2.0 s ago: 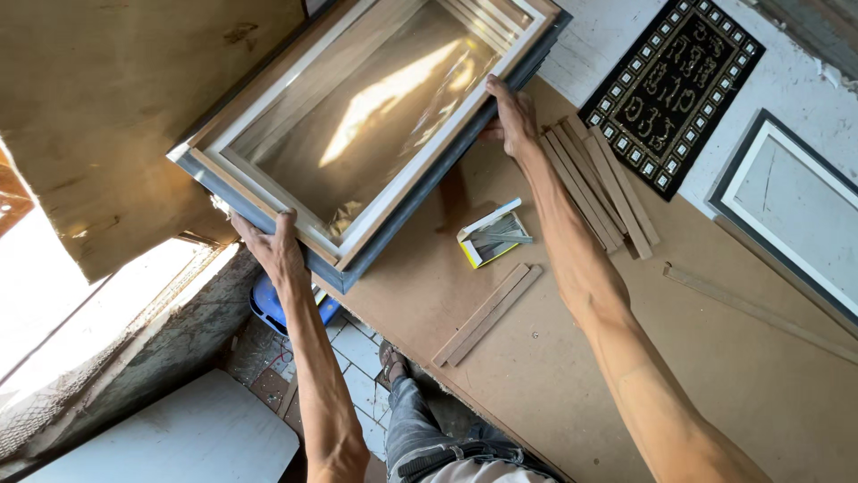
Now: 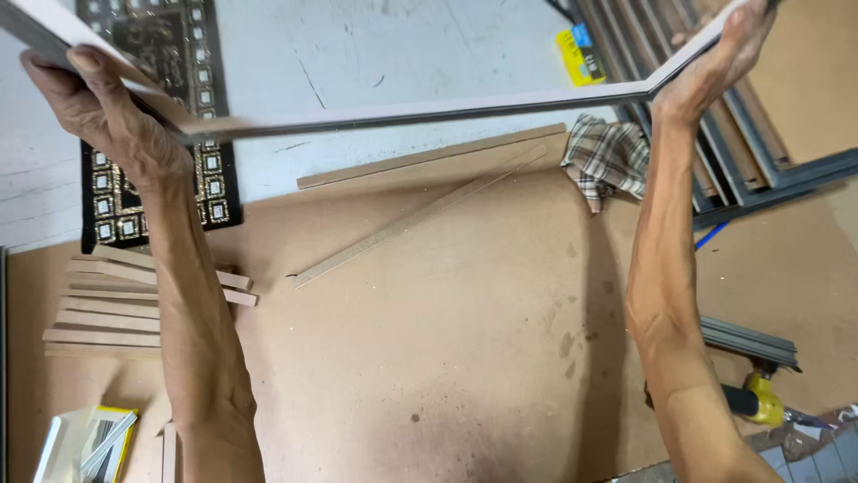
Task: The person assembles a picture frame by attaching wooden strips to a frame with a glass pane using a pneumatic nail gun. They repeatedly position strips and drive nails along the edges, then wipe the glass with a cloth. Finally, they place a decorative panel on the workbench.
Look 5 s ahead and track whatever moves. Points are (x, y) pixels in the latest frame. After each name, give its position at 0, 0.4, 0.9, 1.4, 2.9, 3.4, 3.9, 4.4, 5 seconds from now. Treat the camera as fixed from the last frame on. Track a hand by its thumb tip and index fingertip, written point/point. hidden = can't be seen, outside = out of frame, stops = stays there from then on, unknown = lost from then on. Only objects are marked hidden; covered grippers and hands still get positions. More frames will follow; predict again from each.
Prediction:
grey picture frame with glass and white border: (409, 54) (419, 188) (435, 367) (427, 378) (426, 377) (421, 384) (418, 389) (418, 399) (415, 402)
yellow pneumatic nail gun: (744, 376) (744, 376) (744, 376) (716, 369) (695, 367) (697, 366) (678, 364) (587, 348) (578, 353)
long wooden strip: (416, 221) (416, 221) (416, 221) (416, 221) (404, 330) (416, 321) (415, 322) (404, 326) (405, 327)
left hand: (79, 30)/(91, 34) (118, 278)/(129, 262) (281, 426)/(246, 429) (314, 332)/(290, 321) (392, 329)/(400, 315) (462, 307)/(461, 300) (476, 306)/(475, 302) (479, 305)/(481, 304) (480, 304)/(483, 304)
right hand: outside (739, 177)/(746, 150) (630, 363)/(635, 351) (731, 367)/(725, 360) (689, 350)/(709, 345) (692, 353)/(712, 344) (685, 368)/(699, 358) (605, 353)/(610, 348) (596, 367)/(604, 362)

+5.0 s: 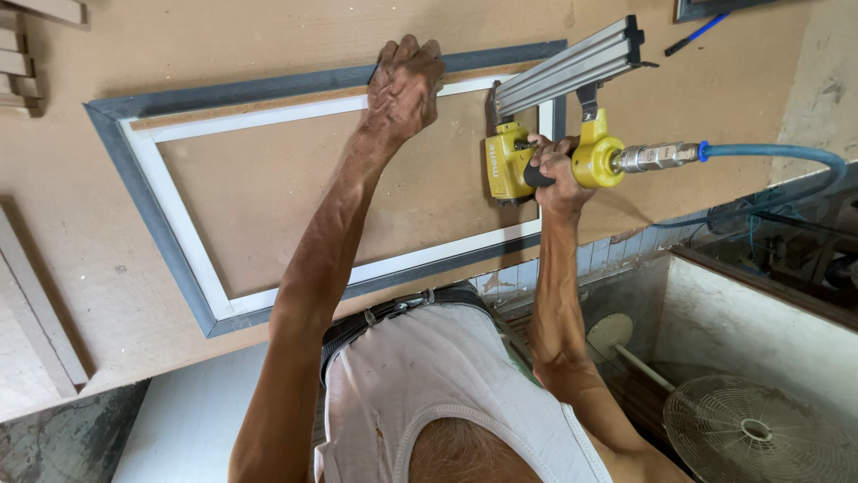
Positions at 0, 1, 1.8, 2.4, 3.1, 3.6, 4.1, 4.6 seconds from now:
grey picture frame with glass and white border: (343, 188) (363, 182) (365, 177) (343, 168) stops
yellow pneumatic nail gun: (556, 137) (449, 150) (389, 158) (404, 116) (349, 116) (349, 117) (368, 118) (366, 124)
long wooden strip: (332, 95) (366, 85) (360, 83) (345, 59) stops
short wooden strip: (30, 322) (30, 322) (30, 322) (23, 294) (42, 299) (158, 171) (119, 249) (127, 267)
left hand: (432, 76)/(435, 77) (353, 87)/(359, 77) (279, 99)/(286, 89) (78, 268)/(37, 260) (36, 280)/(24, 270) (175, 182)/(148, 158) (77, 205)/(49, 201) outside
right hand: (549, 160)/(560, 155) (444, 176)/(453, 163) (390, 185)/(398, 168) (411, 136)/(417, 115) (349, 136)/(349, 115) (358, 140)/(357, 134) (380, 146)/(378, 140) (373, 149)/(370, 146)

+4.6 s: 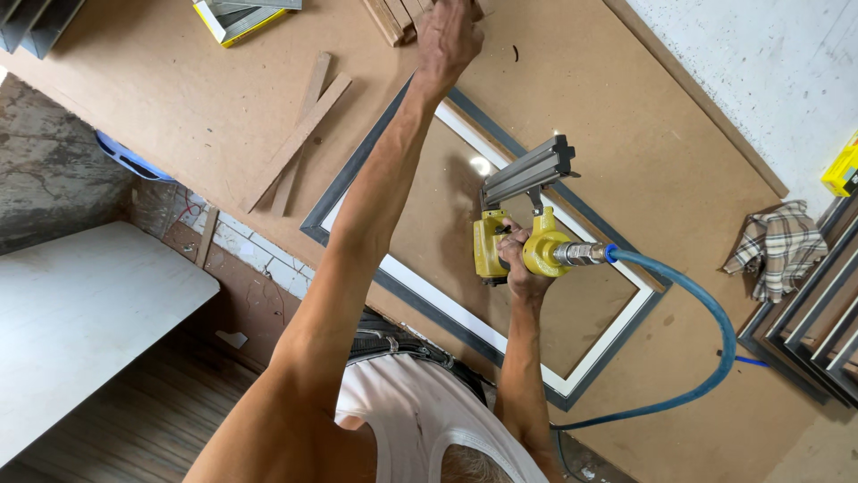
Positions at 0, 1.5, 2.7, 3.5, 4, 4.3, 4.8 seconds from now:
grey picture frame with glass and white border: (489, 239) (475, 224) (454, 226) (454, 233) (461, 230) (485, 223) (431, 127)
yellow pneumatic nail gun: (526, 225) (539, 218) (505, 139) (449, 195) (460, 204) (614, 345) (640, 448)
long wooden strip: (556, 196) (556, 196) (556, 196) (556, 196) (556, 196) (556, 196) (635, 227)
short wooden strip: (449, 11) (389, 147) (396, 151) (381, 154) (386, 151) (387, 144) hidden
left hand: outside (386, 148)/(391, 130) (398, 165)/(397, 147) (382, 204)/(362, 189) (371, 206)/(359, 193) (351, 172)/(355, 153) (339, 98)/(360, 33)
right hand: (512, 242)/(515, 239) (534, 239)/(542, 230) (513, 168)/(515, 157) (460, 232)/(463, 226) (474, 241)/(473, 232) (606, 363)/(615, 363) (627, 447)/(647, 453)

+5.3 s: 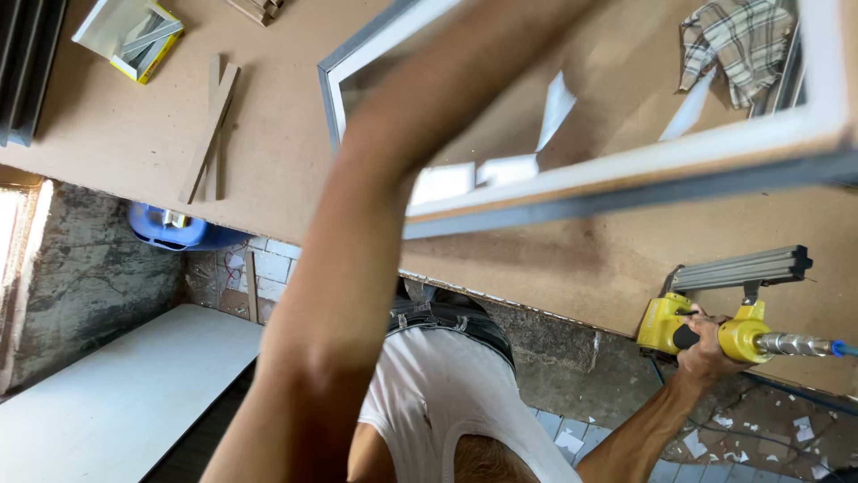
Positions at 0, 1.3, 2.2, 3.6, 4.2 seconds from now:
grey picture frame with glass and white border: (590, 94) (467, 207) (459, 196) (448, 206) (444, 209)
yellow pneumatic nail gun: (711, 315) (703, 358) (721, 339) (646, 236) (577, 210)
long wooden strip: (617, 184) (441, 274) stops
long wooden strip: hidden outside (486, 123) (471, 132) (463, 129)
left hand: (728, 63)/(725, 76) outside (474, 132)/(489, 122) (522, 157)/(529, 153) (500, 148)/(511, 145)
right hand: (703, 321)/(753, 310) (690, 368)/(715, 369) (709, 341)/(729, 341) (632, 257)/(643, 252) (560, 232)/(571, 224)

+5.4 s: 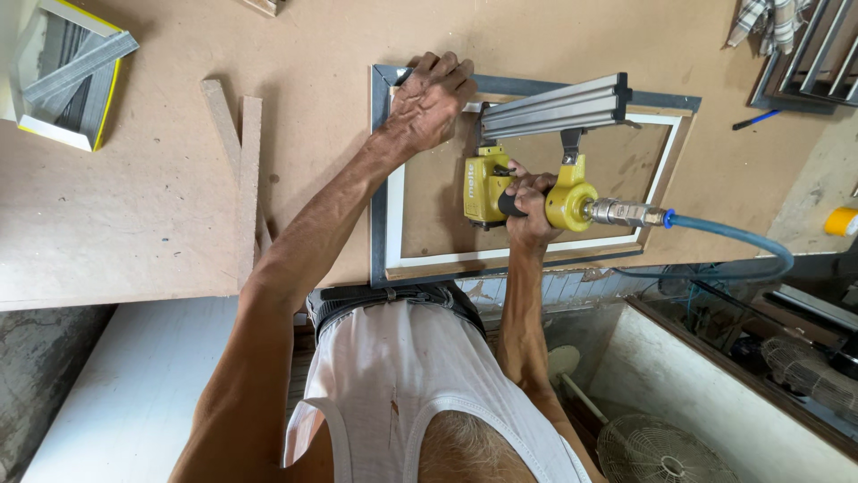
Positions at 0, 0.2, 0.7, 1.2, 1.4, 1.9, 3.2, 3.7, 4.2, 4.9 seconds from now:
grey picture frame with glass and white border: (526, 178) (525, 182) (517, 154) (517, 154) (513, 156) (497, 156) (489, 154) (485, 159) (495, 158) (509, 153)
yellow pneumatic nail gun: (536, 172) (538, 176) (575, 149) (544, 119) (542, 116) (542, 100) (480, 120) (464, 151) (496, 153) (704, 215)
long wooden strip: (503, 262) (503, 262) (503, 262) (503, 262) (503, 262) (503, 262) (503, 262) (503, 262) (503, 262) (505, 240)
long wooden strip: (536, 102) (538, 104) (542, 89) (542, 89) (542, 89) (542, 89) (542, 89) (542, 89) (542, 89) (554, 80)
short wooden strip: (249, 190) (249, 190) (243, 183) (353, 182) (387, 176) (381, 163) (379, 132) (377, 132) (373, 124) (668, 182)
short wooden strip: (666, 181) (666, 181) (666, 181) (666, 181) (666, 181) (666, 181) (666, 181) (666, 181) (666, 181) (412, 169)
left hand: (453, 102)/(463, 86) (448, 108)/(460, 92) (300, 142)/(274, 120) (331, 174)/(322, 164) (368, 162)/(362, 144) (365, 149)/(359, 135) (387, 160)/(369, 148) (390, 187)/(368, 188) (378, 196)/(366, 194) (319, 190)/(318, 185)
right hand: (527, 191)/(543, 180) (526, 199)/(544, 186) (569, 172)/(581, 159) (543, 151)/(548, 140) (538, 150)/(542, 152) (543, 135)/(547, 126) (502, 155)/(504, 150) (489, 184)/(488, 181) (519, 186)/(517, 179) (735, 227)/(726, 229)

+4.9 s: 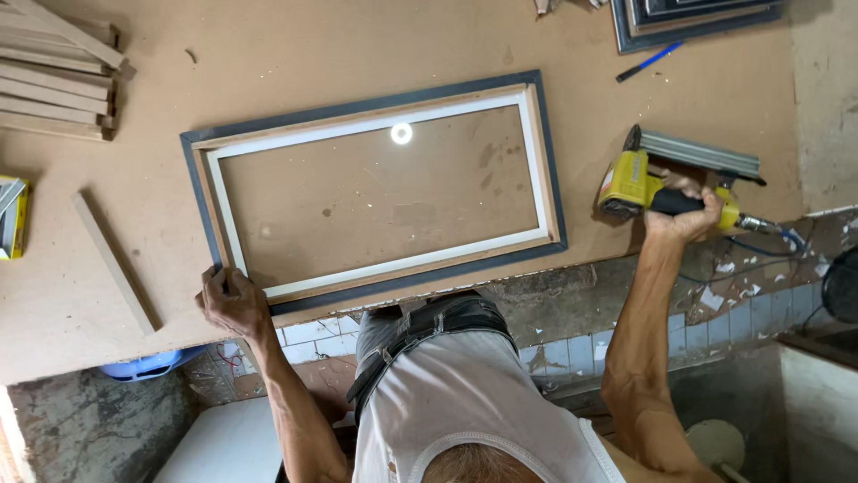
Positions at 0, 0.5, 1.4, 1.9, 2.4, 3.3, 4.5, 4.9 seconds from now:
long wooden strip: (402, 272) (393, 272) (383, 277) stops
plaid cloth: (566, 7) (571, 6) (500, 179) (516, 146) (288, 191) (501, 159) (492, 152) (494, 142)
left hand: (228, 270)/(229, 267) (220, 266)/(216, 262) (231, 201)/(205, 180) (242, 207)/(219, 191) (217, 196)/(211, 180) (429, 199)/(378, 173) (458, 230)/(411, 207) (488, 226)/(448, 193)
right hand: (715, 183)/(708, 191) (593, 22)/outside (458, 192)/(485, 175) (471, 183)/(485, 128) (276, 245)/(253, 194) (470, 196)/(482, 150) (464, 195)/(473, 145) (467, 186)/(477, 139)

